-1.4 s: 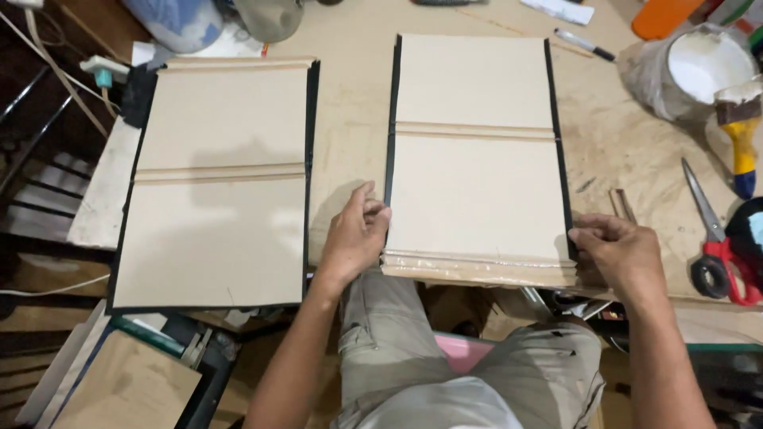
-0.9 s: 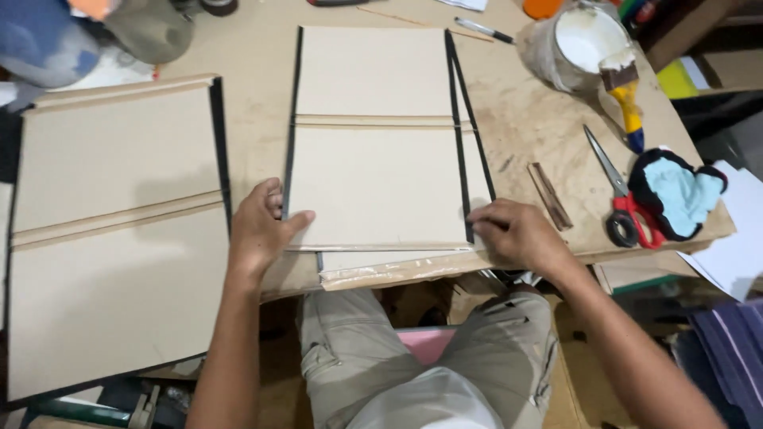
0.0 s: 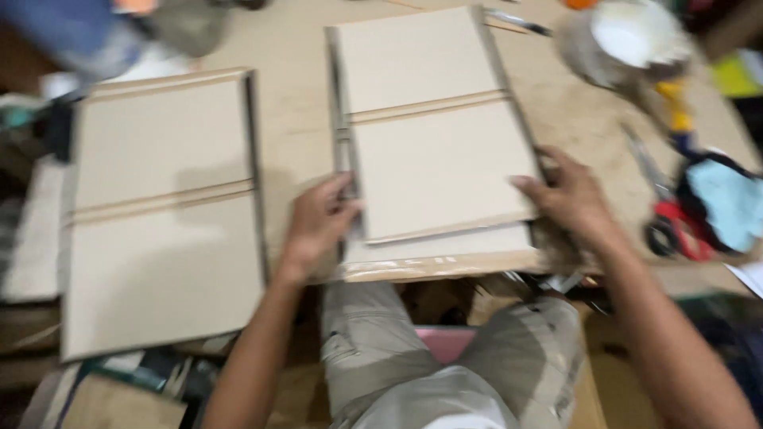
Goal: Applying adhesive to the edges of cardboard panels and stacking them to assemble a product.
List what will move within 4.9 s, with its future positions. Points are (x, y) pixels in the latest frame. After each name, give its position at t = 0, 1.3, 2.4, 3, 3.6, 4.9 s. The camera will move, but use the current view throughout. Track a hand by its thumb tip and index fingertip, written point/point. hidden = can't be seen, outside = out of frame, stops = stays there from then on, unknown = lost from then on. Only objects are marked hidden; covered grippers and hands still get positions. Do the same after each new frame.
black-edged cardboard cover panel: (432, 119) (431, 111) (464, 266) (409, 122) (414, 115) (409, 113)
flat brown wooden folding stick: (574, 186) (574, 186) (574, 186) (574, 186) (576, 189) (481, 202)
left hand: (356, 204)/(348, 184) (351, 232)/(349, 250) (345, 272)/(351, 268) (352, 171)/(328, 150) (471, 223)/(476, 186) (437, 215)/(443, 188)
right hand: (515, 182)/(530, 150) (519, 160)/(539, 148) (561, 248)/(551, 228) (502, 162)/(509, 142) (574, 213)/(574, 193) (486, 217)/(476, 199)

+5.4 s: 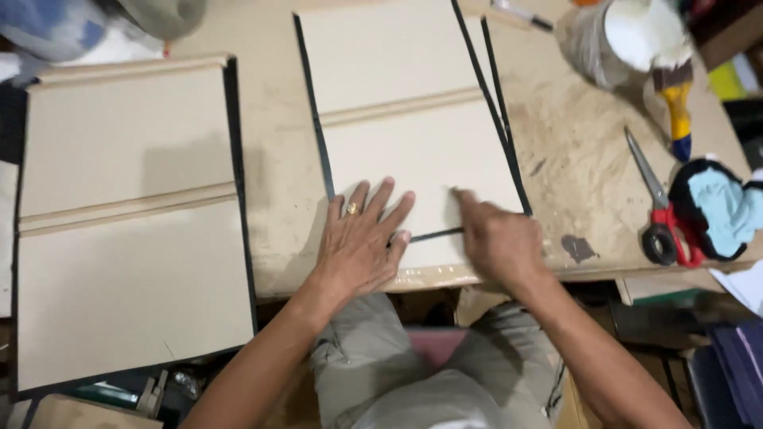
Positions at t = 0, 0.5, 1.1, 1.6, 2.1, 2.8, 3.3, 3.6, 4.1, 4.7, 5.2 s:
black-edged cardboard cover panel: (408, 117) (399, 110) (394, 113) (392, 117) (402, 114) (403, 115) (452, 198) (436, 182) (430, 187) (432, 197) (308, 223)
flat brown wooden folding stick: (458, 198) (393, 237) (353, 251) (348, 248) (354, 241) (579, 203) stops
left hand: (405, 235)/(410, 198) (371, 244)/(369, 202) (346, 254)/(353, 209) (336, 257)/(347, 207) (342, 256)/(354, 206) (326, 242)/(329, 202) (294, 207)/(278, 186) (294, 162)/(282, 136) (319, 160)/(317, 131) (304, 192)/(311, 154) (213, 310)/(177, 291)
right hand: (459, 228)/(451, 205) (407, 255)/(400, 236) (383, 272)/(372, 244) (368, 266)/(360, 239) (375, 265)/(370, 236) (529, 190)/(531, 177) (634, 170)/(624, 167) (599, 131)/(591, 148) (477, 154)/(468, 149) (646, 198)/(590, 219) (426, 258)/(414, 251)

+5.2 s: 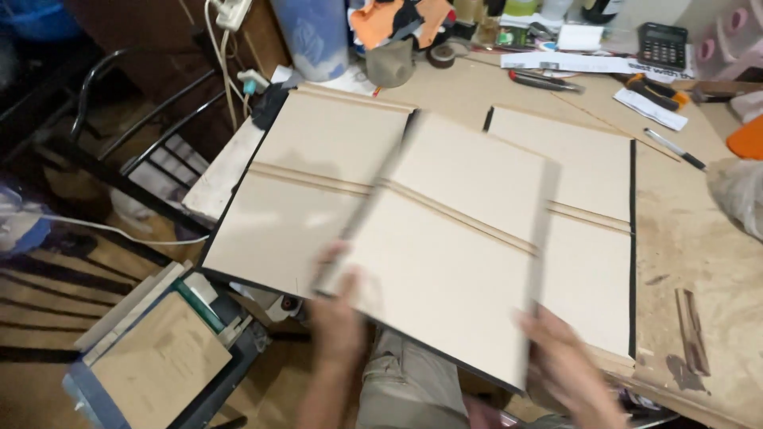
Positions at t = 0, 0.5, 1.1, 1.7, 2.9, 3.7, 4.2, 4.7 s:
black-edged cardboard cover panel: (447, 238) (288, 185) stops
black-edged cardboard cover panel: (578, 217) (578, 217) (584, 214) (580, 200) (592, 197) (600, 210) (601, 261) (598, 297)
left hand: (355, 270)/(339, 245) (220, 243)/(173, 244) (470, 251)/(450, 217) (460, 248)/(447, 213) (464, 276)/(473, 275) (498, 244)/(481, 213) (468, 264)/(435, 267) (414, 195)/(428, 193)
right hand: (521, 318)/(508, 310) (599, 309)/(597, 299) (662, 323)/(665, 313) (626, 343)/(613, 339) (638, 288)/(674, 272) (650, 312)/(664, 308) (663, 340)/(653, 334) (683, 334)/(698, 306)

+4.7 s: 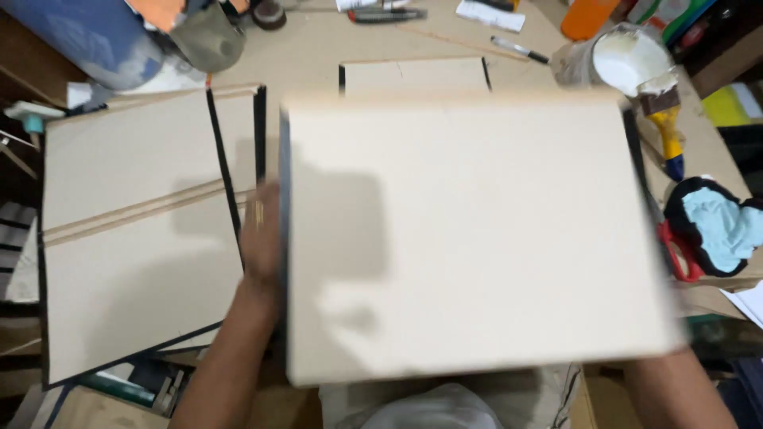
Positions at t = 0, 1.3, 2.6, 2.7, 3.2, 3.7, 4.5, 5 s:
black-edged cardboard cover panel: (471, 232) (410, 128) (405, 133) (407, 127) (400, 130) (397, 130) (395, 127) (401, 124)
flat brown wooden folding stick: hidden (490, 214) (469, 203) (429, 233) (448, 207) (398, 228) (438, 202) (457, 205)
left hand: (271, 193)/(282, 187) (470, 224)/(463, 197) (419, 241)/(412, 199) (411, 232)/(410, 199) (386, 245)/(381, 204) (367, 237)/(372, 207) (350, 246)/(359, 207) (355, 245)/(360, 206)
right hand: (564, 223)/(569, 194) (511, 236)/(498, 222) (474, 231)/(471, 218) (453, 257)/(447, 244) (448, 236)/(450, 217) (415, 255)/(408, 232) (437, 235)/(435, 208) (448, 238)/(450, 219)

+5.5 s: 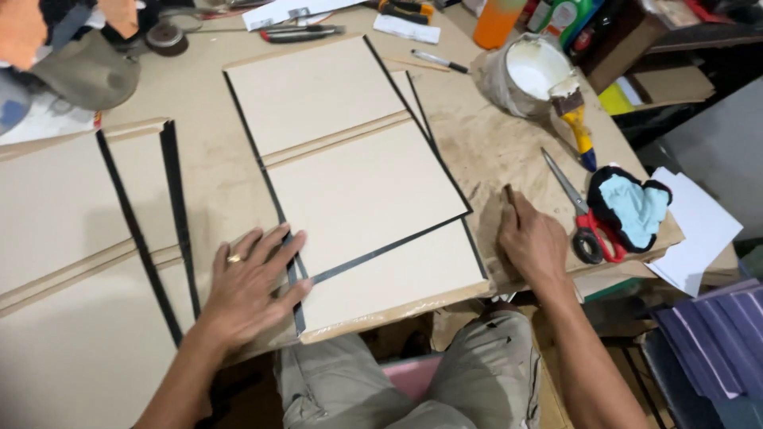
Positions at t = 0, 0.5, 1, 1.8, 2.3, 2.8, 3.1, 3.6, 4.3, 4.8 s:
black-edged cardboard cover panel: (343, 149) (345, 146) (345, 149) (219, 252) (48, 299) (54, 297) stops
black-edged cardboard cover panel: (393, 284) (393, 284) (393, 284) (393, 284) (393, 284) (356, 171) (349, 170) (346, 172) (364, 166) (363, 164)
flat brown wooden folding stick: (510, 198) (315, 275) (505, 197) (510, 211) stops
left hand: (308, 281)/(306, 238) (307, 288)/(302, 239) (310, 276)/(305, 241) (97, 411)/(55, 343) outside (293, 283)/(258, 246) (300, 283)/(255, 232) (292, 285)/(275, 249) (271, 311)/(285, 320) (289, 316)/(287, 329)
right hand: (494, 220)/(497, 201) (339, 295)/(332, 281) (505, 203)/(506, 191) (339, 347)/(334, 328) (381, 305)/(368, 293) (473, 260)/(468, 244) (473, 274)/(464, 269) (473, 272)/(461, 267) (471, 255)/(470, 247) (455, 247)/(464, 227)

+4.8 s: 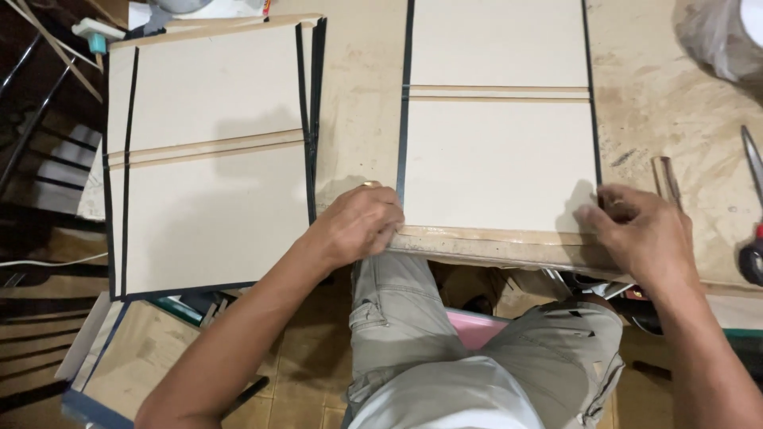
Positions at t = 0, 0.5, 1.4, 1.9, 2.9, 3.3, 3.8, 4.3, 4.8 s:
black-edged cardboard cover panel: (497, 101) (498, 95) (546, 179) (584, 79) (512, 90) (510, 93) (509, 89) (507, 93) (503, 84)
flat brown wooden folding stick: (665, 179) (665, 179) (665, 179) (651, 197) (624, 234) (595, 188) (563, 216) (571, 188) (506, 212)
left hand: (393, 222)/(389, 233) (415, 201)/(401, 168) (397, 207)/(395, 204) (391, 138)/(400, 117) (548, 221)/(546, 179) (543, 215)/(543, 182) (531, 204)/(540, 178) (508, 205)/(514, 177) (478, 208)/(486, 173)
right hand: (585, 208)/(600, 191) (585, 162)/(611, 146) (630, 220)/(629, 216) (643, 186)/(651, 182) (621, 256)/(622, 229) (604, 205)/(605, 197) (572, 238)/(574, 229) (561, 217)/(560, 204) (516, 238)/(512, 218)

